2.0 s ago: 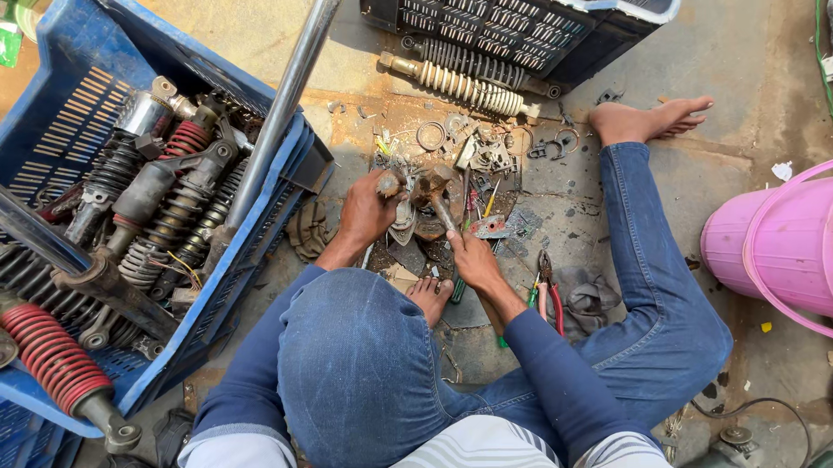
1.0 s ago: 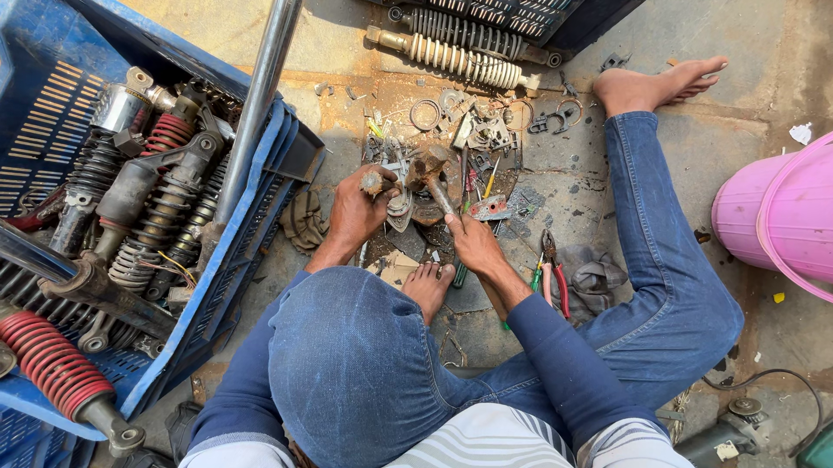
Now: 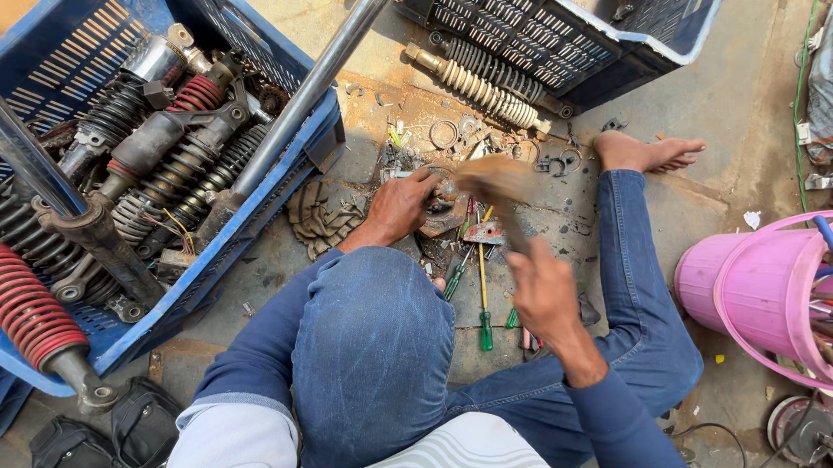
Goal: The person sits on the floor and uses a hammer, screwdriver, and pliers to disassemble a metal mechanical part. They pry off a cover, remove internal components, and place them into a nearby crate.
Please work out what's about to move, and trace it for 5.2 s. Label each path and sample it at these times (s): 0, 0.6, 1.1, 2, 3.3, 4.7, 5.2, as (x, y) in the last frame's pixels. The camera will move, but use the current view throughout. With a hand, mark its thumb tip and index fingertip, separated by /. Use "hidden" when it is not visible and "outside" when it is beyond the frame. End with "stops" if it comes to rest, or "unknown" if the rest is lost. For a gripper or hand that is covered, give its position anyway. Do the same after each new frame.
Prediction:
wooden-handled hammer: (510, 224) (619, 234) (764, 334) (478, 262) (447, 239) (494, 239) (773, 343)
steel chisel: (435, 183) (441, 190) (438, 188) (392, 183) (383, 199) (428, 203) (438, 197)
gray cast metal part with shaft: (405, 182) (405, 182) (405, 182) (417, 200) (414, 200) (404, 184) (404, 184)
left hand: (422, 202)/(437, 184) (427, 201)/(440, 177) (419, 201)/(430, 181) (406, 195)/(406, 187) (406, 208)/(402, 200) (421, 210)/(434, 187) (422, 207)/(432, 186)
right hand: (527, 261)/(535, 264) (553, 281)/(551, 270) (663, 330)/(631, 293) (481, 272)/(475, 293) (444, 245)/(445, 267) (504, 268)/(510, 272) (766, 376)/(713, 313)

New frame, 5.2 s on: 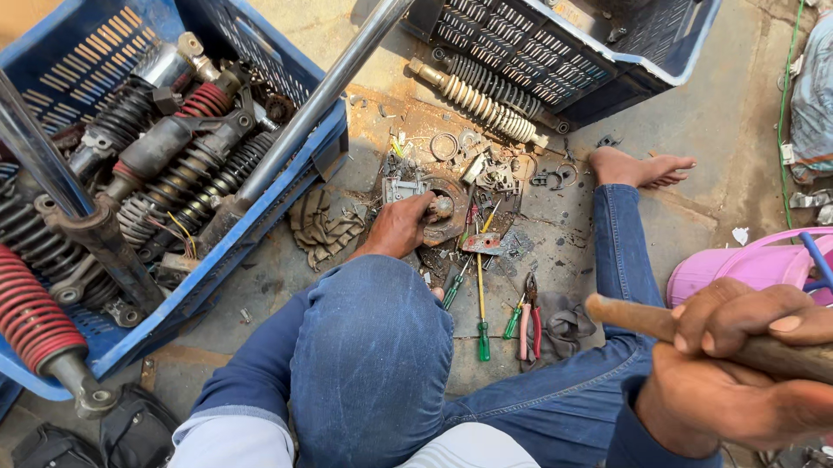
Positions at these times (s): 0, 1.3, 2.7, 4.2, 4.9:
wooden-handled hammer: (768, 354) (603, 263) (434, 271) (436, 280) (431, 283)
steel chisel: (439, 208) (431, 202) (372, 192) (403, 212) (393, 193)
gray cast metal part with shaft: (405, 194) (405, 194) (414, 212) (422, 217) (416, 219)
left hand: (422, 218)/(433, 197) (420, 211)/(427, 195) (389, 198)/(393, 193) (424, 213)/(426, 206) (409, 200)/(411, 194)
right hand: (762, 385)/(710, 324) (554, 290)/(553, 270) (425, 284)/(429, 300) (428, 293)/(433, 306) (423, 300)/(427, 309)

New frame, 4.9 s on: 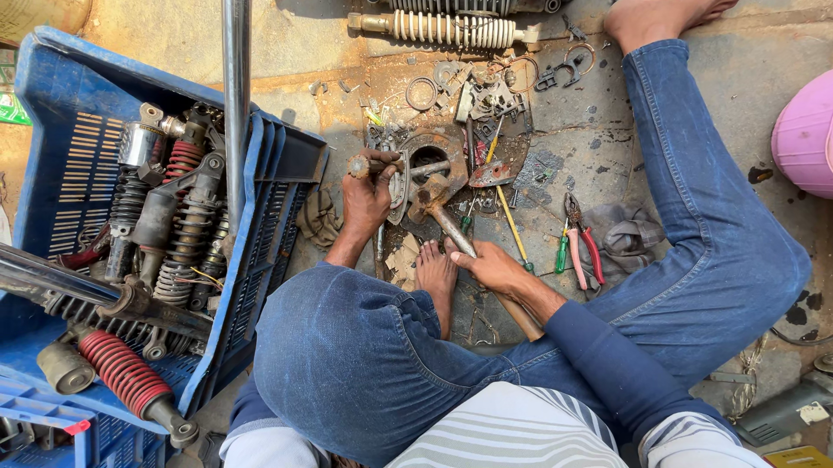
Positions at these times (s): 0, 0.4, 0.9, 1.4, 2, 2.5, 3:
wooden-handled hammer: (457, 237) (430, 237) (437, 244) (467, 218) (445, 232) (436, 212) (434, 212)
steel chisel: (371, 166) (372, 148) (368, 143) (376, 163) (370, 144) stops
right hand: (452, 257)/(463, 263) (425, 255)/(443, 252) (429, 257)/(441, 253) (450, 240)/(463, 246) (446, 253)/(467, 247) (436, 225)/(457, 218) (435, 228)/(456, 221)

